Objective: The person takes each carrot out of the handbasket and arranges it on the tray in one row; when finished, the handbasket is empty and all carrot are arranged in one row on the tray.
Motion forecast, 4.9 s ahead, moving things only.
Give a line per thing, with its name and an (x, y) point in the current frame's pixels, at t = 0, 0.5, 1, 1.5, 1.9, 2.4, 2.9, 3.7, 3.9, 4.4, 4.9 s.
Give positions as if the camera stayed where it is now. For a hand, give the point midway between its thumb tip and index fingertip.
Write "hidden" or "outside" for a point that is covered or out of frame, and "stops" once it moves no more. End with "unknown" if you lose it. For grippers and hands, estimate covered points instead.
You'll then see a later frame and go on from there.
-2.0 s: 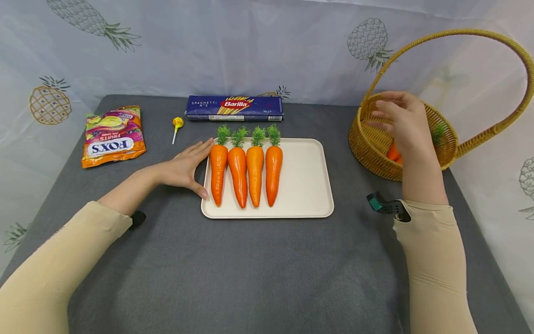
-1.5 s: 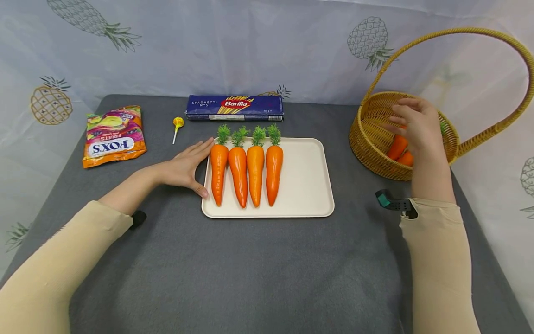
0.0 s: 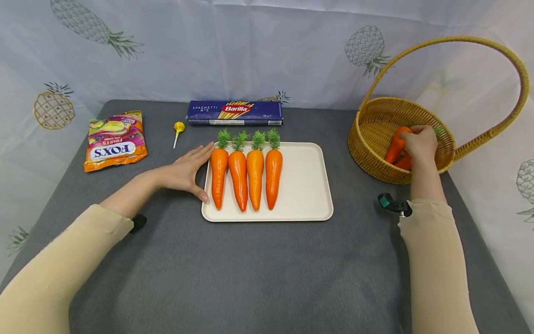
orange toy carrot with green leaves: (398, 143) (394, 140) (388, 135) (387, 136) (388, 134) (393, 128) (398, 123) (388, 115) (384, 115) (375, 112) (355, 118)
right hand: (409, 127) (405, 132) (400, 134) (394, 135) (395, 134) (401, 125) (406, 118) (394, 110) (390, 110) (382, 109) (359, 116)

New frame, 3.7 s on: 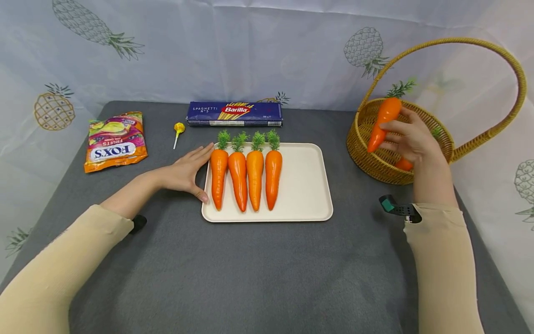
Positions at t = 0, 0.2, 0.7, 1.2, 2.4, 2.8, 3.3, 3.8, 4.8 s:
orange toy carrot with green leaves: (385, 120) (382, 119) (372, 120) (352, 126) (316, 148) (306, 158) (296, 167) (293, 169) (290, 172)
right hand: (393, 111) (389, 111) (381, 110) (358, 117) (320, 139) (308, 148) (297, 160) (292, 162) (290, 164)

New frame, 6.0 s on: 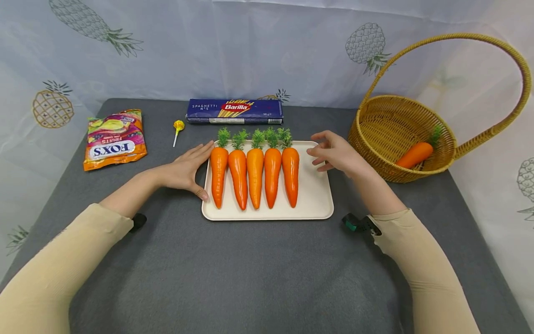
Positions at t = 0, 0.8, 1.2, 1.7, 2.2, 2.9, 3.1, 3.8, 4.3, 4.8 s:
orange toy carrot with green leaves: (417, 154) (417, 154) (417, 154) (417, 154) (417, 154) (418, 154) (416, 154) (409, 150) (409, 149) (413, 143)
right hand: (310, 142) (351, 116) (376, 109) (411, 107) (429, 114) (428, 130) (427, 132) (417, 140) (414, 139) (418, 129)

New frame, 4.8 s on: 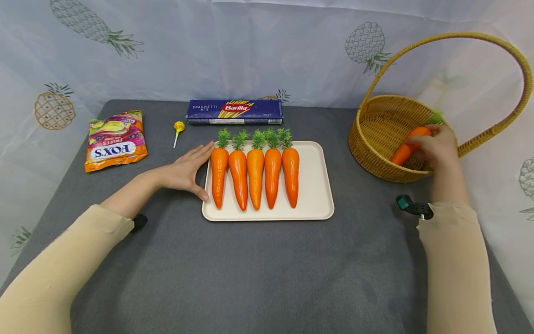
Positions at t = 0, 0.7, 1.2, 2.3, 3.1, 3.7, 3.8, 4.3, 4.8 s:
orange toy carrot with green leaves: (412, 143) (408, 129) (394, 127) (354, 141) (333, 151) (321, 159) (319, 161) (310, 171) (309, 172)
right hand: (419, 129) (418, 111) (403, 109) (358, 121) (334, 133) (321, 142) (320, 143) (309, 155) (307, 157)

